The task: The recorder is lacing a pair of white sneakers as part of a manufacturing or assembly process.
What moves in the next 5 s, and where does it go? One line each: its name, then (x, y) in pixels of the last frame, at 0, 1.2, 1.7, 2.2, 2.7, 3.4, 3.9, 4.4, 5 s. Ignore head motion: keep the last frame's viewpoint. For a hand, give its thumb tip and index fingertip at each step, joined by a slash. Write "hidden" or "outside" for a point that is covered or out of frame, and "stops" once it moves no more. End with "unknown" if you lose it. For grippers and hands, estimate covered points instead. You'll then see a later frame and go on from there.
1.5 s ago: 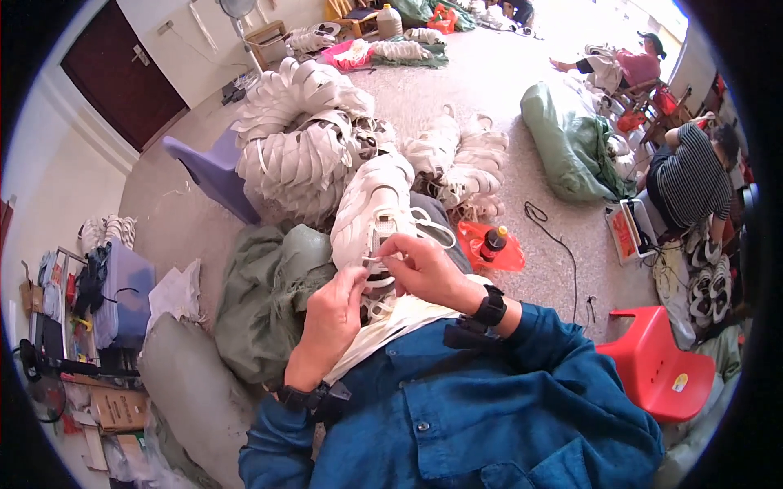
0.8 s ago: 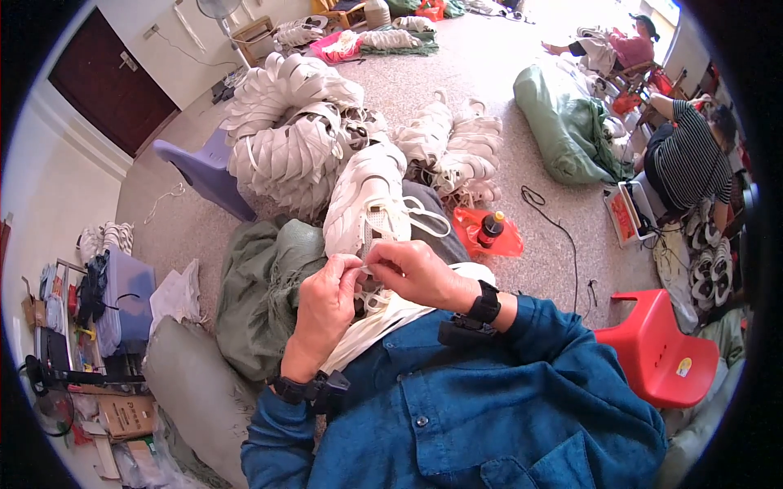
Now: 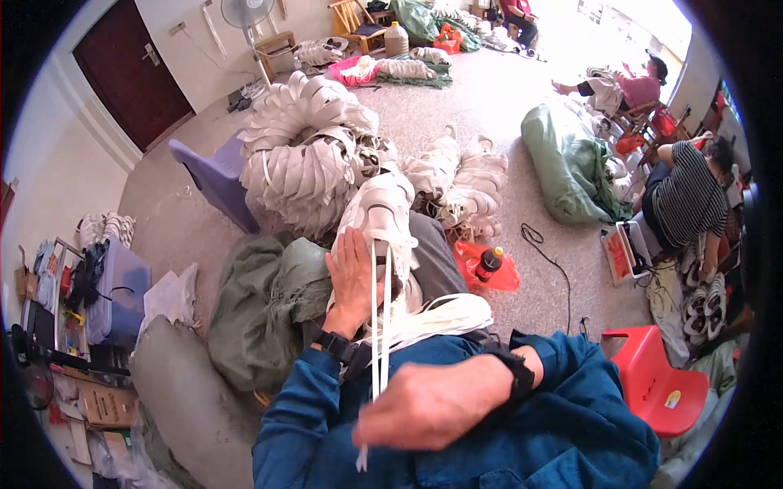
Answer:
white shoelace: (380, 336) (387, 268) (391, 282) (389, 310) (408, 306) (394, 284) stops
white sneaker upper: (379, 242) (367, 252) (377, 247) (376, 252) stops
left hand: (384, 269)/(355, 231) (411, 307)/(411, 302) (418, 322)/(415, 324) (411, 354)/(410, 353) (415, 319)/(409, 317) (424, 330)/(415, 330) stops
right hand: (385, 435)/(365, 429) (387, 205)/(384, 207) (382, 217)/(393, 206) (404, 217)/(403, 208) (473, 284)/(462, 297) (409, 270)/(406, 266) (430, 246)/(429, 242) (393, 230)/(387, 227) (370, 208)/(372, 203)

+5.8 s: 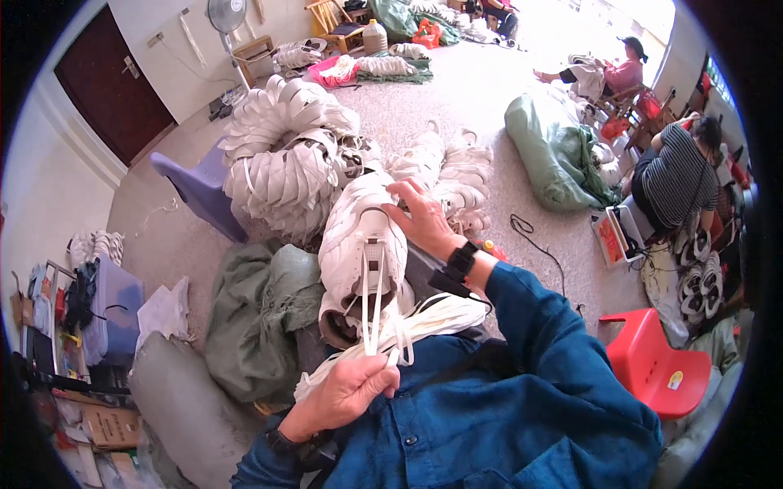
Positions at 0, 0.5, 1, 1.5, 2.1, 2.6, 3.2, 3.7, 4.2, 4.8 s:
white shoelace: (372, 312) (391, 301) (393, 270) (394, 272) (397, 274) (396, 279) (402, 289) (393, 289) stops
left hand: (397, 374)/(390, 385) (384, 310)/(377, 305) (372, 287)/(364, 283) (371, 290)/(364, 287) (372, 291)/(365, 288) (374, 292)/(367, 290) (440, 358)/(444, 357) (435, 353)/(427, 354) (427, 347)/(425, 352) (426, 347)/(421, 350)
right hand: (385, 209)/(390, 197) (388, 240)/(390, 238) (396, 244)/(393, 242) (394, 249)/(396, 245) (403, 249)/(401, 244) (393, 237)/(388, 230) (401, 249)/(407, 242) (373, 235)/(376, 232) (361, 225)/(367, 230) (373, 232)/(374, 231)

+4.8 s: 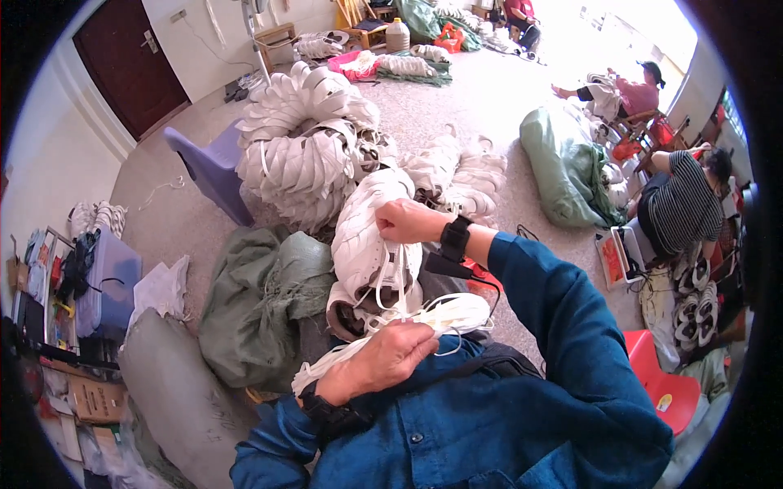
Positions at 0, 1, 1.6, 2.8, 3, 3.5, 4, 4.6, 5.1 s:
white shoelace: (400, 284) (397, 286) (400, 310) (403, 308) (402, 302) (384, 300) (382, 282) stops
left hand: (435, 345)/(429, 348) (429, 342)/(425, 344) (396, 349)/(398, 382) (413, 390)/(417, 390) (370, 359)/(395, 375) (386, 321)/(389, 327) (377, 298)/(370, 297) (369, 295)/(367, 294) (367, 295)/(363, 297)
right hand: (387, 228)/(388, 227) (376, 207)/(383, 217) (367, 203)/(384, 193) (422, 269)/(421, 258) (426, 267)/(422, 266) (398, 226)/(393, 223) (377, 226)/(379, 227) (380, 221)/(383, 219) (392, 227)/(392, 227)

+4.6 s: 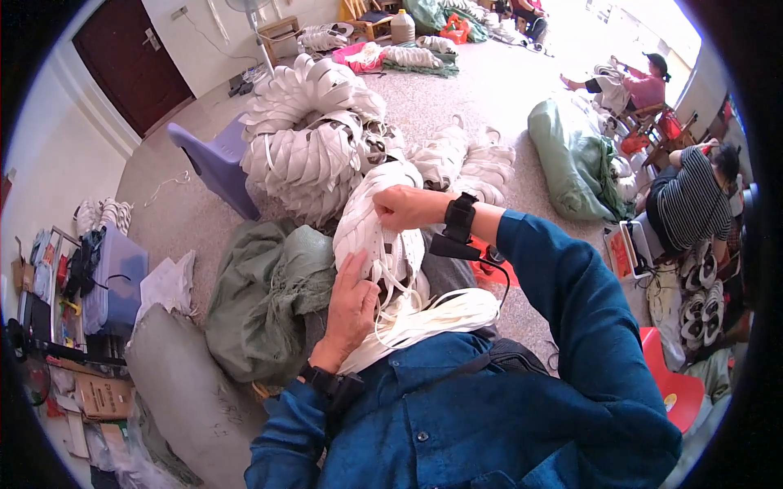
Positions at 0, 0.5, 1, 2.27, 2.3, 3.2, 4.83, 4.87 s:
white shoelace: (391, 279) (392, 276) (389, 278) (393, 309) (393, 310) (418, 312) (401, 281) (401, 282)
left hand: (375, 289)/(373, 289) (373, 290)/(369, 291) (374, 290)/(368, 291) (345, 368)/(369, 392) (349, 365)/(372, 389) (461, 406)/(466, 408) (391, 257)/(403, 254) (394, 252)/(406, 251)
right hand: (386, 214)/(389, 212) (398, 220)/(399, 219) (400, 224)/(404, 222) (393, 193)/(405, 184) (398, 192)/(408, 183) (392, 245)/(377, 252) (408, 285)/(408, 304) (409, 289)/(407, 307)

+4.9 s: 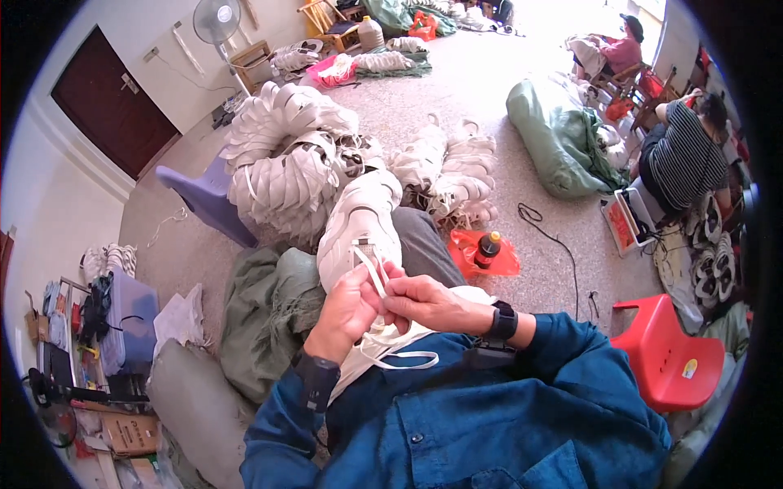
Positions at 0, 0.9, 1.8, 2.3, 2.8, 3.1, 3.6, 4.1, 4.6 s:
white shoelace: (380, 291) (411, 242) (398, 252) (384, 252) (381, 253) (381, 252) (377, 254) (380, 253) (373, 257)
left hand: (371, 263)/(385, 261) (284, 278)/(280, 278) (400, 269)/(388, 255) (401, 269)/(390, 252) (403, 271)/(391, 252) (403, 271)/(392, 253) (401, 273)/(391, 253) (399, 270)/(390, 252) (390, 266)/(392, 260)
right hand: (385, 298)/(387, 314) (540, 221)/(528, 226) (474, 247)/(466, 243) (416, 260)/(417, 266) (408, 252)/(411, 250) (404, 251)/(408, 248) (401, 253)/(405, 249) (398, 255)/(404, 250) (398, 269)/(408, 264)

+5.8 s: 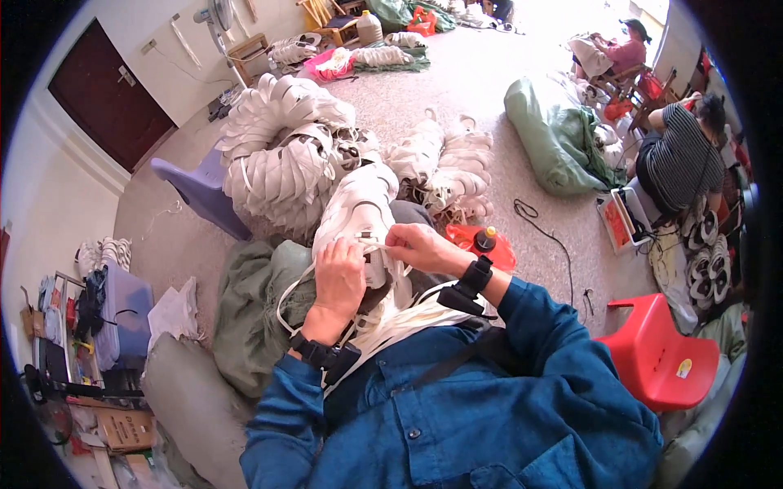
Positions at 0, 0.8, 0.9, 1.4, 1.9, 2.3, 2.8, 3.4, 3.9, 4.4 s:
white shoelace: (373, 248) (356, 301) (356, 301) (371, 278) (361, 292) (394, 230) (412, 225) (413, 237) stops
left hand: (364, 261)/(360, 245) (310, 386)/(317, 381) (316, 388)/(320, 383) (364, 250)/(359, 233) (351, 279)/(356, 257) (338, 270)/(342, 260) (342, 240)/(340, 238) (344, 236)/(342, 237) (349, 239)/(347, 238) (348, 259)/(342, 238)
right hand: (389, 250)/(392, 246) (381, 257)/(383, 244) (379, 257)/(380, 243) (385, 259)/(385, 245) (370, 256)/(363, 241) (444, 191)/(432, 197) (494, 189)/(484, 190) (466, 220)/(460, 224) (392, 255)/(386, 253) (369, 254)/(363, 249)

